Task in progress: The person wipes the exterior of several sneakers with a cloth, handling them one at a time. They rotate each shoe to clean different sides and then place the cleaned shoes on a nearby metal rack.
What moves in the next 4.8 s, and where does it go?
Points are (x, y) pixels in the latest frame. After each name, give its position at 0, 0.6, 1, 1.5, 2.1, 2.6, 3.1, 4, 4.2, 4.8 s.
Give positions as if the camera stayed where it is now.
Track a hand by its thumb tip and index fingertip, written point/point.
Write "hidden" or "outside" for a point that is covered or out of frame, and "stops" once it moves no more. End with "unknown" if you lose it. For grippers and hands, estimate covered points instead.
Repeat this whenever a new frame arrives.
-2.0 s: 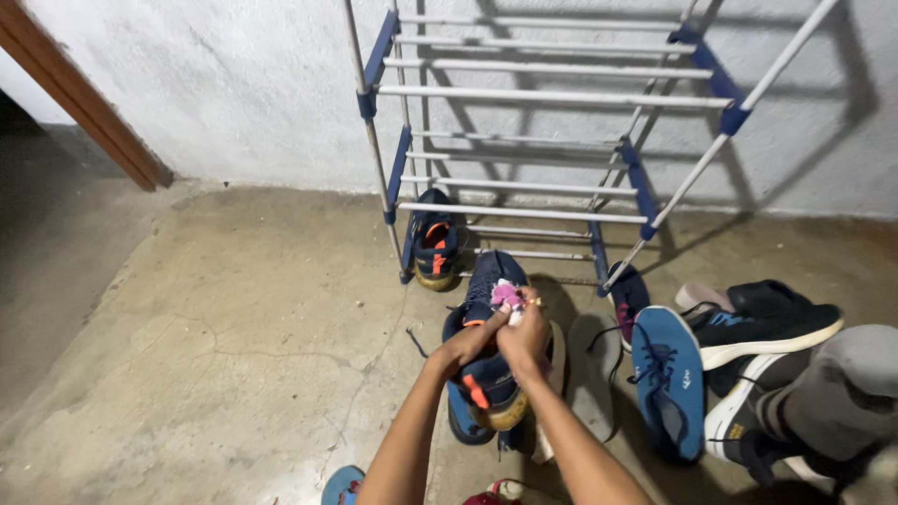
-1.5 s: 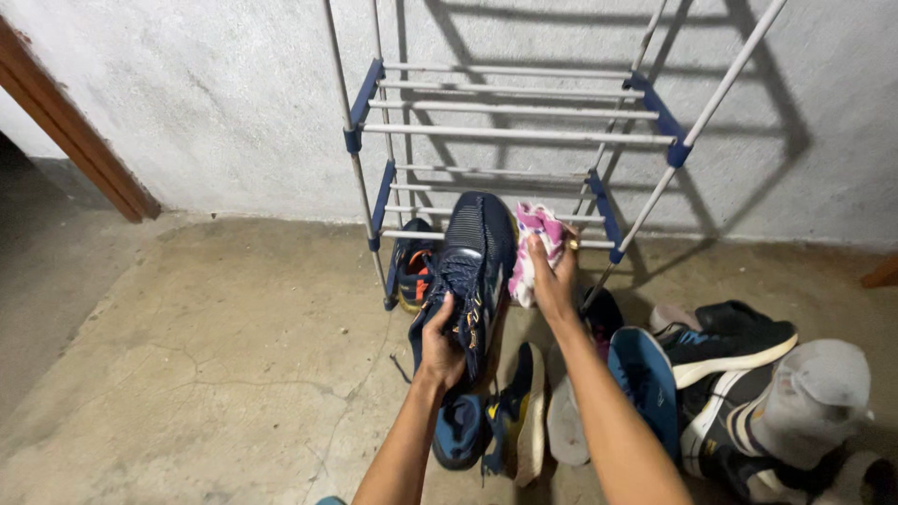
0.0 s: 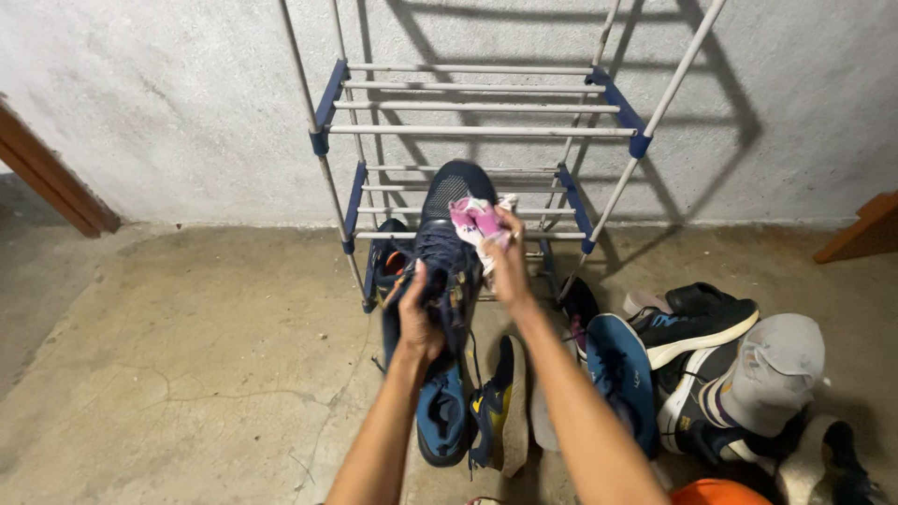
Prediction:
navy sneaker with orange accents: (442, 260) (433, 264) (452, 259) (439, 271) (461, 290) (427, 320) (418, 321) (431, 325) (432, 319) (445, 305)
pink and white cloth: (480, 224) (507, 292) (488, 273) (503, 252) (559, 221) (466, 275) (450, 291) (526, 258) (547, 272) (503, 269)
left hand: (419, 260)/(458, 258) (410, 263)/(444, 253) (393, 268)/(460, 249) (445, 273)/(447, 270) (454, 294)/(473, 284) (465, 310)/(478, 321) (475, 323)/(476, 322) (462, 315)/(469, 321) (444, 304)/(453, 311) (425, 298)/(446, 286)
right hand: (490, 248)/(497, 215) (515, 310)/(513, 286) (483, 302)/(485, 280) (524, 287)/(511, 257) (551, 228)/(550, 220) (482, 285)/(457, 280) (470, 299)/(459, 278) (527, 265)/(528, 258) (551, 263)/(559, 257) (492, 291)/(516, 260)

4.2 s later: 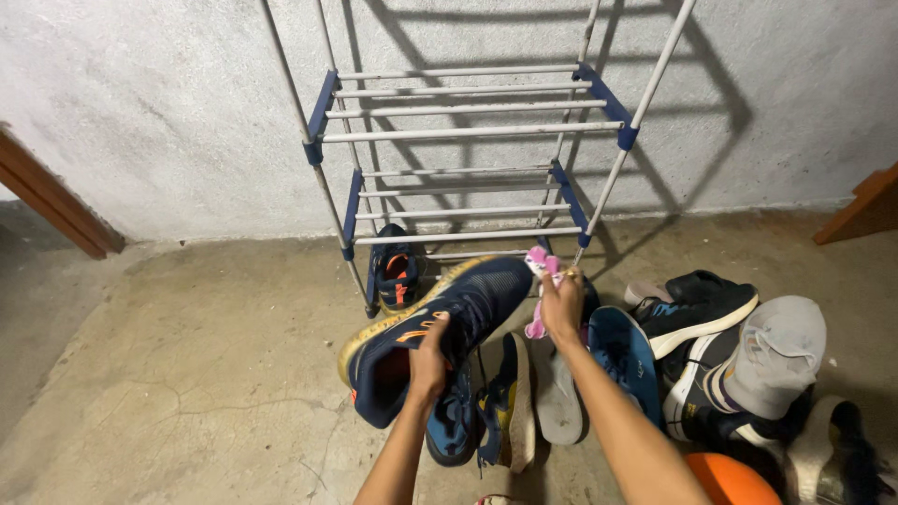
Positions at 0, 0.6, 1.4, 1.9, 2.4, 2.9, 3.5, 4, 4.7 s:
navy sneaker with orange accents: (432, 330) (444, 315) (438, 314) (437, 317) (445, 315) (447, 316) (436, 326) (434, 337) (428, 337)
pink and white cloth: (542, 281) (499, 278) (490, 259) (489, 260) (505, 284) (509, 268) (490, 267) (447, 293) (495, 246)
left hand: (443, 314)/(452, 322) (424, 310)/(444, 297) (436, 310)/(448, 307) (444, 312)/(460, 314) (432, 310)/(447, 302) (440, 311)/(455, 307) (455, 315)/(476, 312) (459, 341)/(469, 325) (436, 327)/(452, 321)
right hand: (546, 271)/(553, 265) (489, 300)/(510, 270) (493, 278)/(492, 254) (504, 260)/(500, 252) (512, 287)/(522, 267) (519, 274)/(528, 253) (500, 282)/(500, 261) (447, 321)/(435, 306) (505, 266)/(503, 255)

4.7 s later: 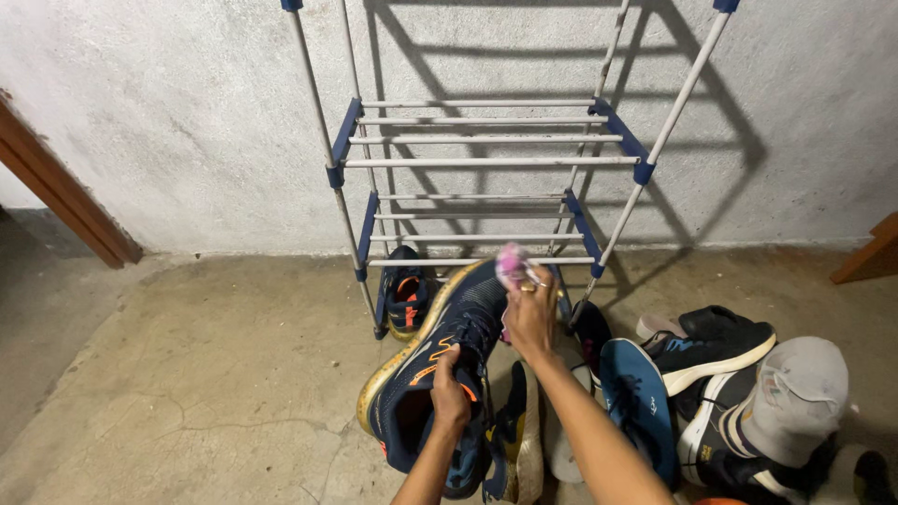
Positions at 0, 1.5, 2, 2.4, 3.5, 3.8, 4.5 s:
navy sneaker with orange accents: (442, 358) (422, 303) (430, 317) (427, 331) (438, 348) (439, 348) (455, 332)
pink and white cloth: (512, 269) (465, 374) (455, 332) (491, 315) (498, 267) (511, 265) (504, 342)
left hand: (450, 348)/(467, 342) (392, 305)/(412, 288) (397, 307)/(437, 294) (441, 324)/(457, 315) (462, 343)/(476, 342) (457, 340)/(470, 341) (472, 326)/(487, 324)
right hand: (522, 289)/(520, 279) (471, 368)/(467, 363) (460, 347)/(451, 338) (489, 325)/(486, 308) (495, 285)/(498, 269) (508, 279)/(513, 261) (497, 338)/(486, 326)

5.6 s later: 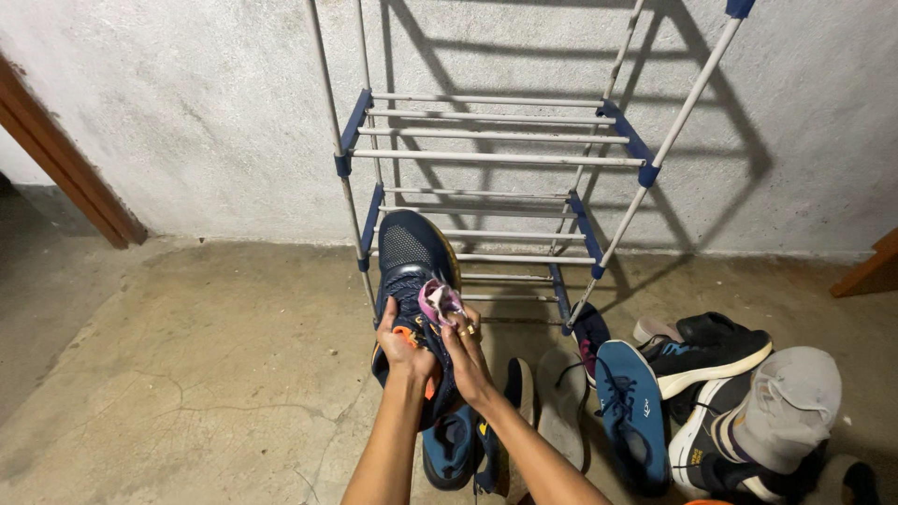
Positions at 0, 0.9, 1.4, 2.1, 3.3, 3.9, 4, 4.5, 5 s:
navy sneaker with orange accents: (415, 302) (454, 349) (453, 345) (455, 371) (410, 355) (416, 363) (421, 355) (454, 324) (472, 346)
pink and white cloth: (441, 303) (521, 335) (477, 322) (457, 317) (456, 382) (488, 427) (493, 394) (548, 374) (504, 425)
left hand: (390, 298)/(421, 286) (449, 328)/(476, 342) (450, 321)/(471, 313) (439, 330)/(460, 322) (377, 350)/(395, 348) (379, 354)/(394, 345) (394, 346)/(410, 339) (506, 364)/(490, 355) (485, 397)/(484, 365)
right hand: (448, 328)/(439, 315) (534, 324)/(530, 325) (486, 342)/(487, 350) (460, 331)/(457, 316) (437, 409)/(446, 392) (499, 430)/(493, 417) (506, 388)/(501, 384) (497, 324)/(530, 342) (496, 366)/(507, 371)

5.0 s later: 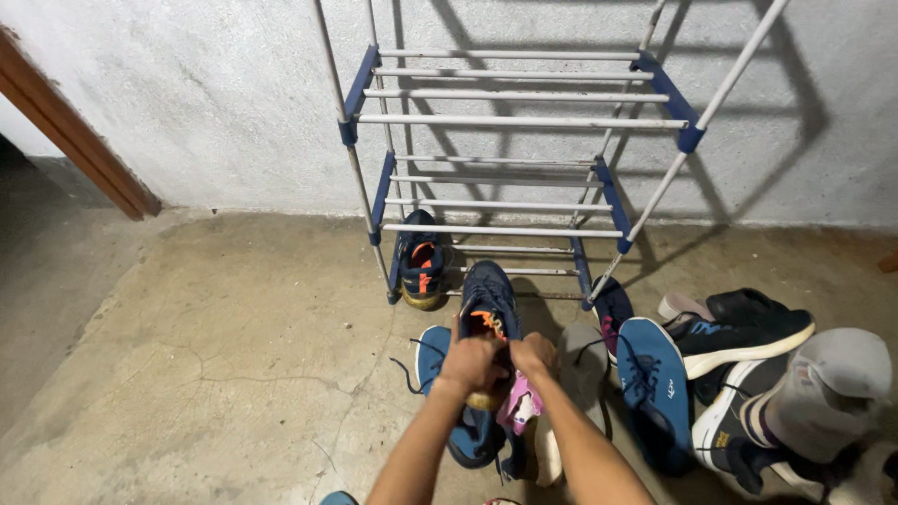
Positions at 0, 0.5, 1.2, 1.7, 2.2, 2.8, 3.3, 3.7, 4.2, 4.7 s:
navy sneaker with orange accents: (487, 323) (504, 275) (471, 231) (452, 222) (445, 220) (455, 225) stops
pink and white cloth: (522, 401) (536, 362) (516, 328) (504, 318) (495, 315) (495, 378) (487, 396) (482, 405) (490, 394) (543, 304)
teal-blue sneaker with white sole: (452, 393) (452, 393) (452, 393) (452, 393) (452, 393) (452, 393) (452, 393) (454, 397) (464, 382) (506, 276)
left hand: (501, 376)/(501, 342) (447, 257)/(434, 212) (451, 234)/(439, 209) (453, 231)/(443, 214) (450, 231)/(440, 211) (469, 380)/(451, 336) (480, 425)/(454, 378) (473, 425)/(460, 381) (473, 399)/(459, 365) (491, 301)/(500, 316)
right hand: (513, 341)/(525, 346) (534, 308)/(544, 315) (511, 281)/(521, 287) (493, 282)/(504, 284) (484, 275)/(497, 287) (496, 378)/(485, 352) (494, 409)/(485, 374) (474, 425)/(479, 387) (487, 408)/(500, 386) (526, 314)/(537, 303)

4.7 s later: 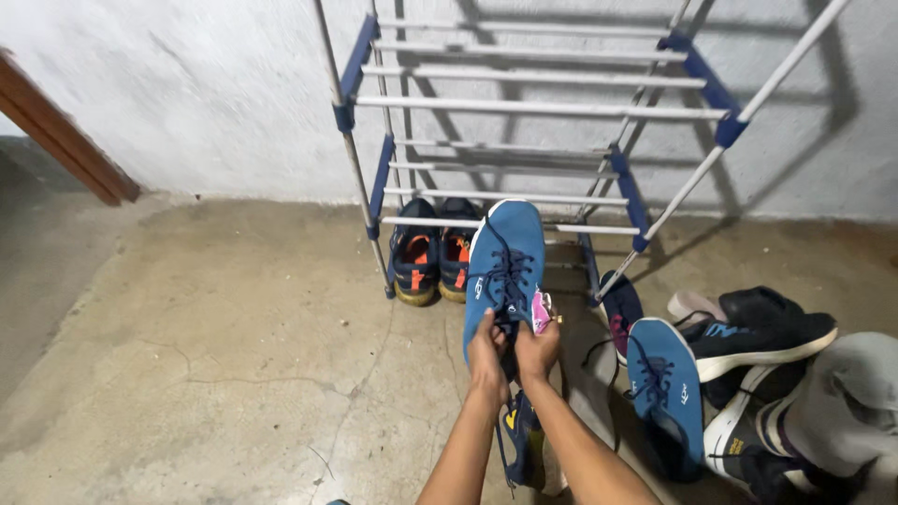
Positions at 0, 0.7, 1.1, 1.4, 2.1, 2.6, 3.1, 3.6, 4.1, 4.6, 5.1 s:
pink and white cloth: (542, 311) (551, 351) (535, 294) (560, 361) (573, 261) (561, 263) (599, 251) (600, 238) (564, 232) (540, 254) (520, 283)
teal-blue sneaker with white sole: (504, 281) (467, 296) (479, 298) (459, 297) (478, 311) (470, 312) (500, 301) (486, 276) (487, 287) (479, 277) (473, 259)
left hand: (488, 310)/(497, 325) (493, 305)/(506, 303) (493, 311)/(502, 309) (462, 291)/(477, 276) (513, 319)/(526, 318) (503, 309)/(515, 294) (475, 294)/(508, 282) (431, 265)/(478, 252) (444, 276)/(484, 261) (444, 281)/(475, 267) (435, 272)/(464, 251)
right hand: (524, 321)/(535, 309) (543, 330)/(541, 304) (532, 301)/(532, 280) (545, 320)/(562, 315) (567, 279)/(565, 260) (540, 287)/(532, 264) (610, 238)/(608, 241) (611, 230)/(615, 210) (554, 253)/(570, 217) (538, 288)/(529, 262) (529, 317)/(516, 280)

